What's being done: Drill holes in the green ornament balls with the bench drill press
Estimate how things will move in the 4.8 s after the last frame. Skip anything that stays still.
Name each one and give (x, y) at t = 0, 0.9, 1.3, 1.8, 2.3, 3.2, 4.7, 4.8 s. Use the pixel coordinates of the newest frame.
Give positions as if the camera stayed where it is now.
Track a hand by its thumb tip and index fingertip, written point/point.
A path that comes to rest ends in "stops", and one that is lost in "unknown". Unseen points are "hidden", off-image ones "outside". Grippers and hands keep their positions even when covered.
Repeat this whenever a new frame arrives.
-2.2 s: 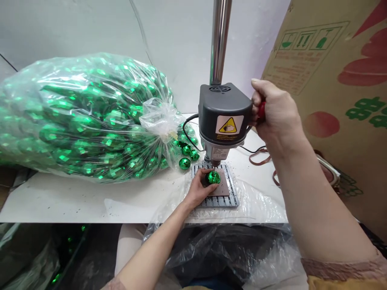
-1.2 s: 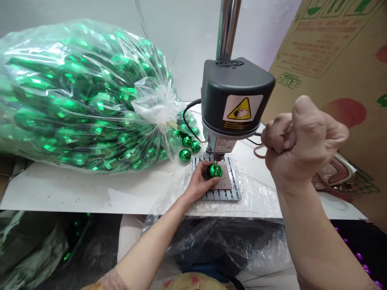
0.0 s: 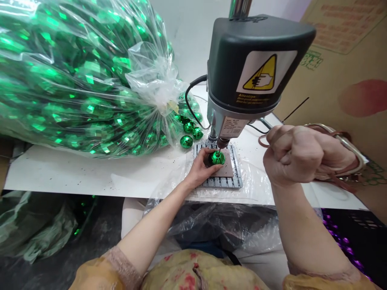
drill press feed lever: (267, 126) (278, 109) (278, 110) (275, 115) (280, 109) (286, 104) (283, 107) (283, 107)
green ornament ball: (218, 159) (209, 166) (194, 181) (189, 208) (195, 213) stops
green ornament ball: (186, 143) (186, 143) (186, 143) (186, 143) (186, 143) (188, 150) (213, 155) (214, 156)
left hand: (224, 164)/(216, 152) (216, 172)/(203, 160) (203, 187)/(191, 177) (191, 204)/(192, 200) (194, 255)/(195, 252) (180, 143)/(186, 140) (216, 161)/(210, 148) (216, 162)/(210, 149)
right hand: (287, 134)/(292, 160) (325, 35)/(329, 86) (324, 42)/(324, 89) (336, 29)/(347, 79) (330, 35)/(313, 91) (335, 23)/(309, 95) (339, 19)/(313, 90) (343, 14)/(313, 89)

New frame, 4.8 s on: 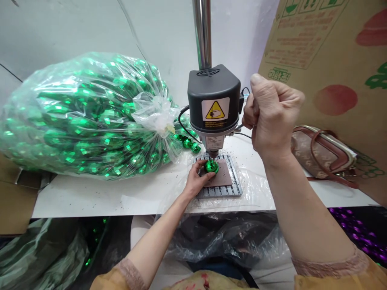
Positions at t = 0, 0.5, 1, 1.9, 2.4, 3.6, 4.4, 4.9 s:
drill press feed lever: (241, 126) (241, 126) (238, 132) (239, 135) (240, 136) (239, 127) stops
green ornament ball: (196, 148) (196, 148) (196, 148) (196, 148) (196, 148) (194, 148) (206, 164) (213, 165)
left hand: (214, 172)/(208, 161) (220, 175)/(212, 162) (219, 175)/(211, 163) (220, 176)/(212, 163) (219, 176)/(212, 163) (194, 148)/(195, 144) (207, 165)/(201, 158) (216, 171)/(209, 160)
right hand: (253, 74)/(256, 113) (253, 76)/(257, 114) (258, 112)/(259, 144) (252, 134)/(264, 158) (248, 149)/(265, 165) (254, 87)/(258, 119) (254, 83)/(257, 117) (256, 79)/(258, 117)

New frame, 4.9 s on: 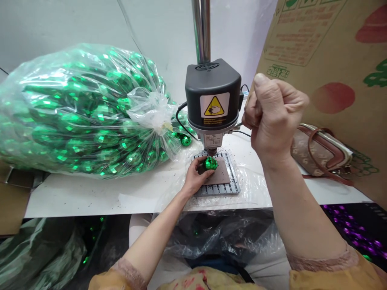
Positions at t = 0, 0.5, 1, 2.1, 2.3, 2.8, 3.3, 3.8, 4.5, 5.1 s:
drill press feed lever: (241, 124) (240, 124) (239, 130) (240, 134) (239, 132) (239, 124) stops
green ornament ball: (211, 164) (213, 168) (213, 166) (211, 166) (212, 166) (213, 218) (205, 222) stops
green ornament ball: (186, 141) (186, 141) (186, 141) (186, 141) (186, 141) (186, 141) (186, 141) (190, 143) (207, 163) (214, 167)
left hand: (214, 169)/(207, 158) (218, 172)/(210, 161) (218, 172)/(210, 161) (218, 172)/(210, 161) (218, 172)/(210, 161) (217, 229)/(223, 224) (197, 160)/(199, 161) (194, 148)/(192, 140) (209, 168)/(203, 155) (218, 173)/(212, 160)
right hand: (257, 73)/(258, 115) (259, 70)/(260, 111) (260, 109)/(264, 142) (248, 147)/(265, 164) (252, 133)/(263, 157) (254, 81)/(259, 114) (253, 83)/(256, 115) (254, 80)/(256, 115) (255, 75)/(258, 113) (256, 74)/(259, 114)

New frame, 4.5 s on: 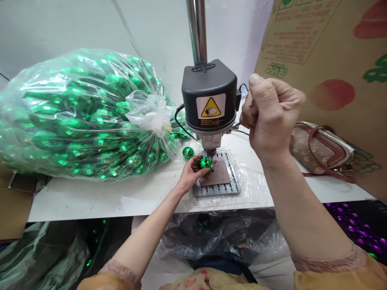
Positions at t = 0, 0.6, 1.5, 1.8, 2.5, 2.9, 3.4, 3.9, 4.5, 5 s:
drill press feed lever: (238, 124) (239, 124) (236, 131) (236, 131) (238, 132) (237, 126) stops
green ornament ball: (206, 164) (214, 167) (210, 167) (210, 166) (211, 167) (203, 175) (208, 227) hidden hidden hidden
green ornament ball: (188, 153) (188, 153) (188, 153) (188, 153) (188, 153) (188, 153) (188, 153) (190, 151) (210, 164) (214, 168)
left hand: (209, 168)/(203, 156) (219, 173)/(212, 160) (218, 173)/(211, 160) (218, 173)/(211, 160) (218, 173)/(211, 160) (215, 180)/(207, 167) (217, 237)/(218, 218) (196, 152)/(192, 146) (211, 165)/(204, 160) (217, 173)/(209, 162)
right hand: (250, 75)/(256, 113) (251, 74)/(256, 114) (258, 119)/(265, 147) (254, 129)/(268, 152) (249, 135)/(261, 158) (252, 90)/(256, 122) (253, 88)/(255, 122) (252, 88)/(255, 122) (254, 86)/(256, 122) (255, 83)/(256, 121)

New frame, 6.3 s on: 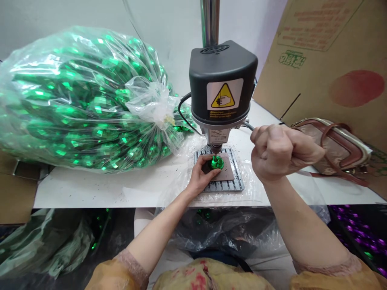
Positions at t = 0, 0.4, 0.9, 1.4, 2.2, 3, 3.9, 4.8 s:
drill press feed lever: (249, 126) (249, 127) (249, 125) (250, 117) (251, 118) (252, 119) (252, 120) (249, 126)
green ornament ball: (217, 164) (218, 163) (217, 163) (215, 218) hidden hidden hidden hidden
green ornament ball: hidden hidden hidden (194, 144) (194, 144) (207, 159) (218, 163) (217, 164)
left hand: (221, 169)/(213, 159) (221, 169)/(213, 160) (221, 169)/(213, 159) (217, 226)/(221, 219) (199, 144)/(197, 140) (204, 156)/(203, 149) (220, 167)/(214, 156) (220, 167)/(214, 156)
right hand: (265, 130)/(281, 156) (262, 138)/(278, 159) (270, 112)/(276, 144) (275, 62)/(274, 103) (276, 62)/(272, 105) (275, 60)/(273, 107) (282, 74)/(274, 120) (270, 124)/(282, 151)

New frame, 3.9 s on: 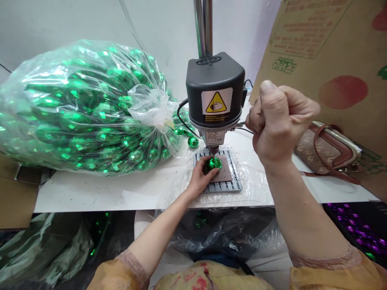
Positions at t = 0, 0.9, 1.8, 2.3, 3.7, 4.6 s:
green ornament ball: (215, 164) (214, 164) (214, 164) (208, 218) hidden hidden
green ornament ball: (193, 143) (193, 143) (193, 143) (193, 143) (206, 160) (216, 164)
left hand: (218, 168)/(213, 157) (218, 169)/(213, 158) (218, 168)/(212, 158) (213, 226)/(216, 220) (210, 162)/(205, 152) (220, 170)/(212, 158)
right hand: (265, 84)/(263, 123) (259, 126)/(272, 151) (260, 112)/(266, 144) (265, 78)/(265, 117) (264, 80)/(263, 118) (270, 83)/(263, 122)

